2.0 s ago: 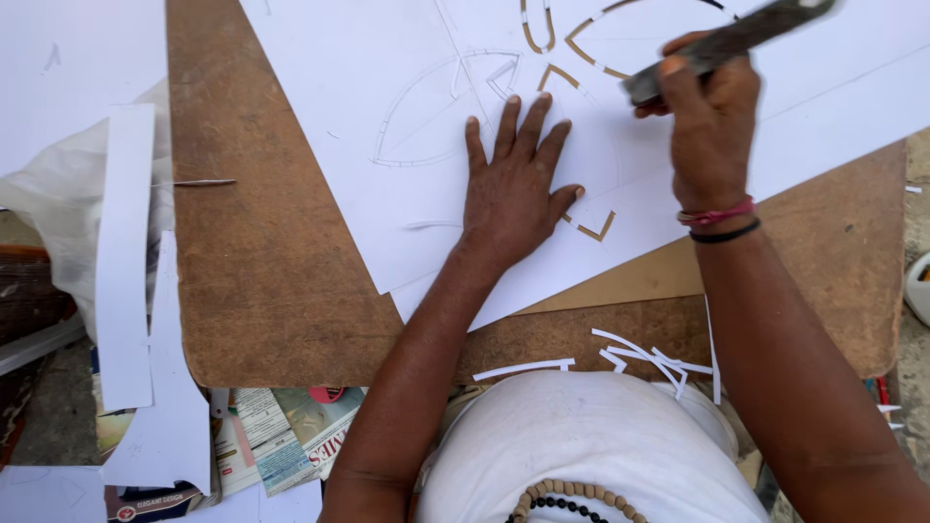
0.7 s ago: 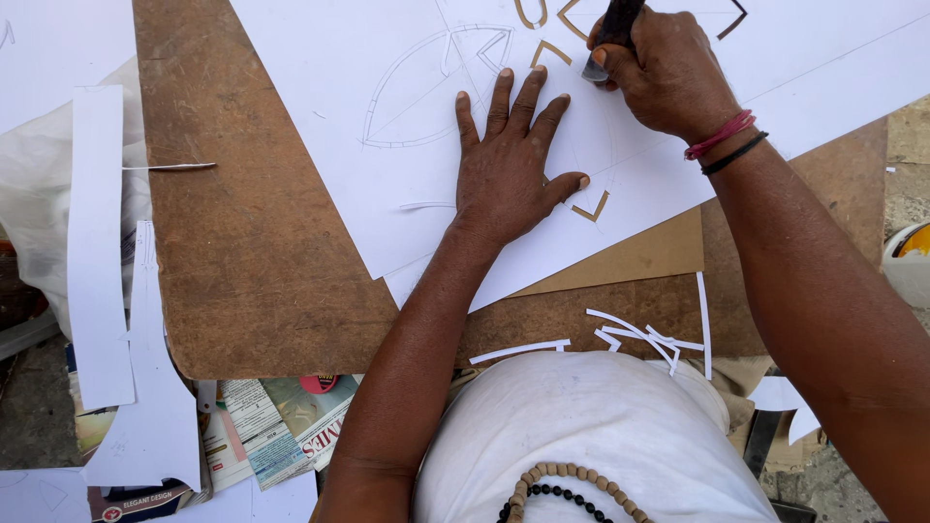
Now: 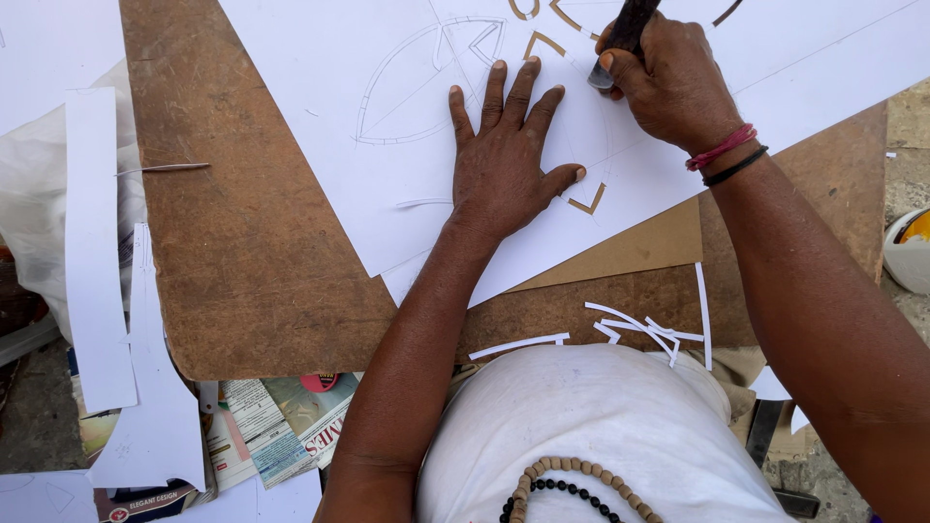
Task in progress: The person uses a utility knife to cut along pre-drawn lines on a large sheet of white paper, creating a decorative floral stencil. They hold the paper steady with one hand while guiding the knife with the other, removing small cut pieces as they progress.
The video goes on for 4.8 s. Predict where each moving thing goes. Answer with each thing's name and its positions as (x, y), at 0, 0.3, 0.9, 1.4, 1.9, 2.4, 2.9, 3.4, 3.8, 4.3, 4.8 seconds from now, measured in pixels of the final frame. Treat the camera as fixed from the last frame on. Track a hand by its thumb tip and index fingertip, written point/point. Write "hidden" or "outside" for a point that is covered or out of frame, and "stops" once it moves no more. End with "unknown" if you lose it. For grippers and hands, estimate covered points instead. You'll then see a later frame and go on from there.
flat metal cutting knife: (626, 32) (639, 43) (655, 75) (669, 96) (672, 115) (675, 133) (678, 140) (697, 137) (679, 10) (644, 20) (625, 30)
left hand: (581, 177)/(553, 91) (584, 175)/(557, 89) (582, 179)/(556, 93) (582, 182)/(556, 97) (581, 185)/(556, 100) (579, 186)/(554, 103) (581, 184)/(558, 101) (587, 180)/(561, 97) (602, 172)/(573, 94) stops
right hand: (605, 47)/(609, 50) (614, 64)/(616, 66) (626, 94)/(627, 92) (631, 116)/(630, 117) (636, 133)/(631, 137) (633, 152)/(630, 154) (634, 160)/(632, 161) (650, 155)/(651, 152) (633, 36)/(634, 43) (613, 34)/(615, 37) (614, 25)/(614, 33)

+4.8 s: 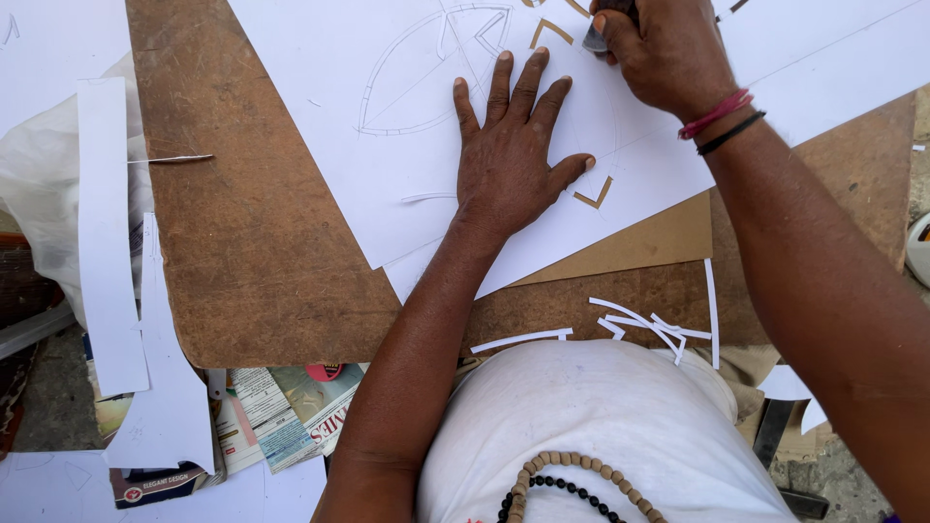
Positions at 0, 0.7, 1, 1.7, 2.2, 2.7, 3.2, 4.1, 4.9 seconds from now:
flat metal cutting knife: (610, 15) (616, 25) (626, 31) (652, 57) (667, 76) (670, 93) (667, 114) (677, 129) (742, 82)
left hand: (590, 164)/(562, 82) (584, 166)/(554, 82) (584, 165)/(555, 82) (583, 166)/(553, 83) (583, 167)/(553, 83) (583, 166)/(551, 85) (581, 170)/(547, 90) (581, 165)/(547, 87) (613, 159)/(586, 86)
right hand: (598, 9)/(600, 17) (605, 34)/(609, 36) (608, 43)/(615, 38) (629, 75)/(630, 75) (637, 98)/(638, 96) (637, 114)/(636, 116) (634, 131)/(631, 134) (636, 151)/(634, 152) (681, 102)/(681, 97)

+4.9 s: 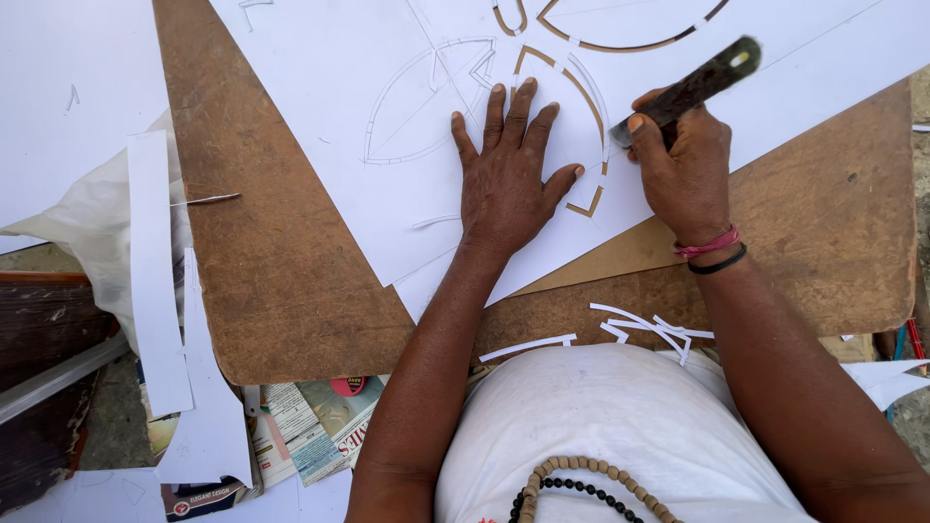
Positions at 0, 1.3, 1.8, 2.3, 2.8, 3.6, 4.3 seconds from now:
flat metal cutting knife: (686, 93) outside (862, 193) (756, 172) (725, 145) outside (827, 212)
large white stencil sheet with floral pattern: (545, 113) (545, 113) (554, 68) (527, 84) (503, 98) (411, 131) (380, 135)
thin curved paper strip: (590, 84) (756, 53) outside hidden hidden hidden hidden
left hand: (581, 170)/(551, 107) (753, 232)/(763, 126) (295, 132)/(271, 119) (265, 107)/(250, 93) (311, 124)/(301, 87) (424, 274)/(426, 241) (427, 276)/(439, 248)
right hand: (633, 115)/(635, 110) (904, 206)/(908, 206) (796, 193)/(797, 197) (702, 177)/(695, 179) (676, 150)/(673, 144) (745, 8)/(743, 3) (754, 222)/(747, 221)

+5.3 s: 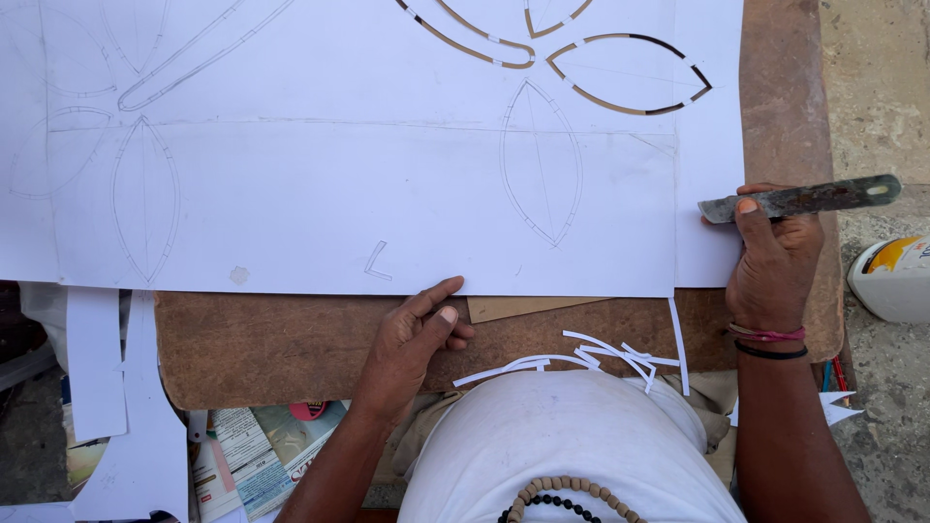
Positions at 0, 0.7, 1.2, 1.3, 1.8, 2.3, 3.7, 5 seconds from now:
flat metal cutting knife: (801, 199) (808, 197) (792, 197) (794, 200) (780, 242) (583, 188) (562, 193) (543, 207)
large white stencil sheet with floral pattern: (385, 145) (392, 172) (394, 170) (394, 171) (425, 178) (467, 214) stops
left hand: (452, 311)/(460, 285) (460, 316)/(468, 285) (446, 298)/(455, 272) (444, 296)/(453, 270) (451, 305)/(448, 267) (534, 301)/(491, 222) (527, 305)/(484, 230) (522, 314)/(480, 240)
right hand: (742, 199)/(739, 202) (761, 194)/(766, 196) (750, 196)/(760, 199) (752, 199)/(762, 201) (743, 235)/(749, 234) (540, 209)/(544, 207) (519, 213)/(525, 206) (509, 239)/(520, 233)

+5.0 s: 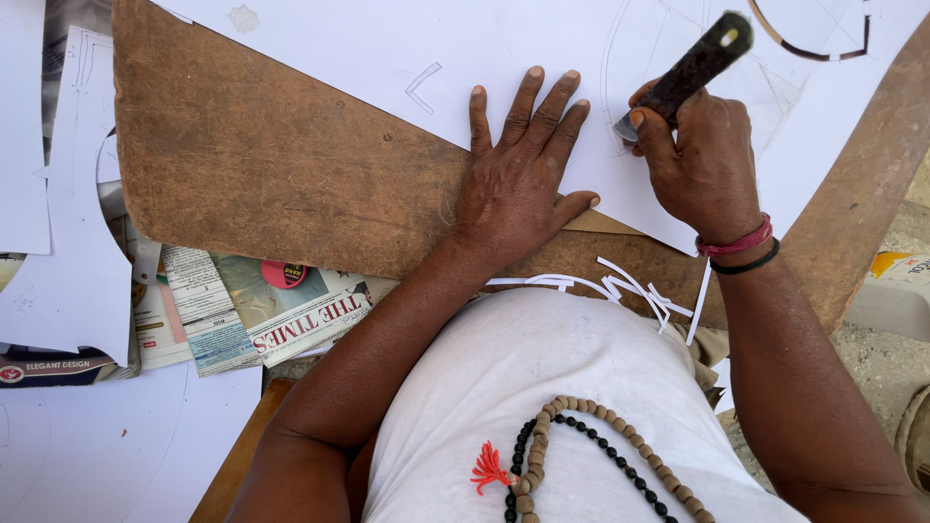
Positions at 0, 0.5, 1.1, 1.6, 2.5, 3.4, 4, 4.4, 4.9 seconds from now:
flat metal cutting knife: (687, 76) (684, 94) (712, 68) (701, 59) (679, 64) (669, 106) (855, 121) (896, 31) (893, 12)
large white stencil sheet with floral pattern: (567, 76) (567, 76) (567, 76) (567, 76) (567, 76) (567, 76) (531, 25) outside outside
left hand: (595, 207)/(578, 105) (593, 206)/(578, 105) (600, 205)/(585, 101) (601, 203)/(585, 101) (601, 205)/(584, 106) (599, 205)/(583, 103) (639, 176)/(630, 73) (700, 119)/(700, 2) (696, 112)/outside
right hand: (627, 108)/(636, 106) (640, 132)/(638, 129) (645, 90)/(647, 94) (634, 82)/(638, 88) (631, 98)/(634, 97) (642, 144)/(641, 143) (791, 115)/(777, 117) (832, 28)/(845, 19) (834, 10)/(842, 1)

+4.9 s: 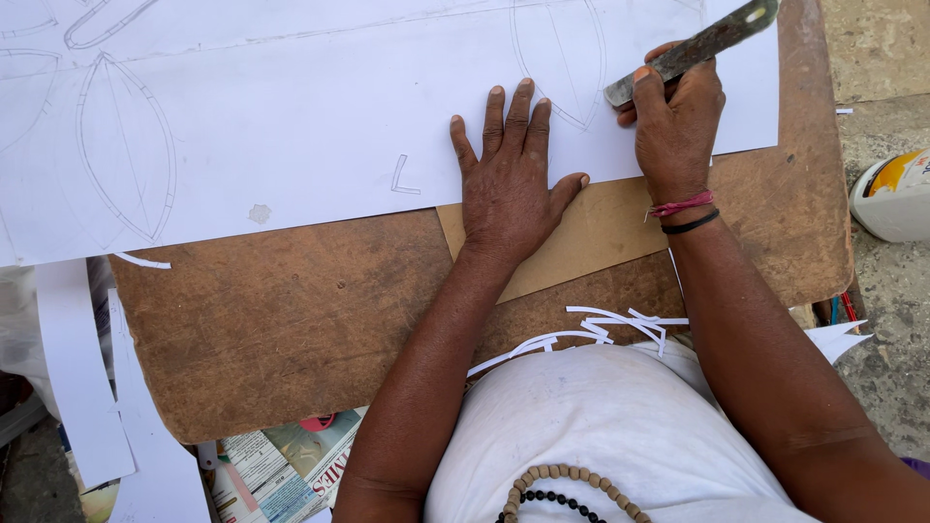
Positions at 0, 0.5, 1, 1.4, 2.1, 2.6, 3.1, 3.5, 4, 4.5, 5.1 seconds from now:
flat metal cutting knife: (693, 51) (667, 58) (668, 76) (664, 91) (690, 75) (666, 52) (649, 69) (650, 78) (649, 87) (669, 58) (633, 60)
right hand: (647, 68)/(651, 57) (638, 71)/(637, 57) (623, 96)/(624, 90) (620, 109)/(620, 103) (640, 88)/(642, 73) (631, 69)/(631, 53) (626, 81)/(622, 72) (620, 94)/(617, 86) (615, 107)/(610, 99) (635, 71)/(626, 74) (624, 69)/(625, 68)

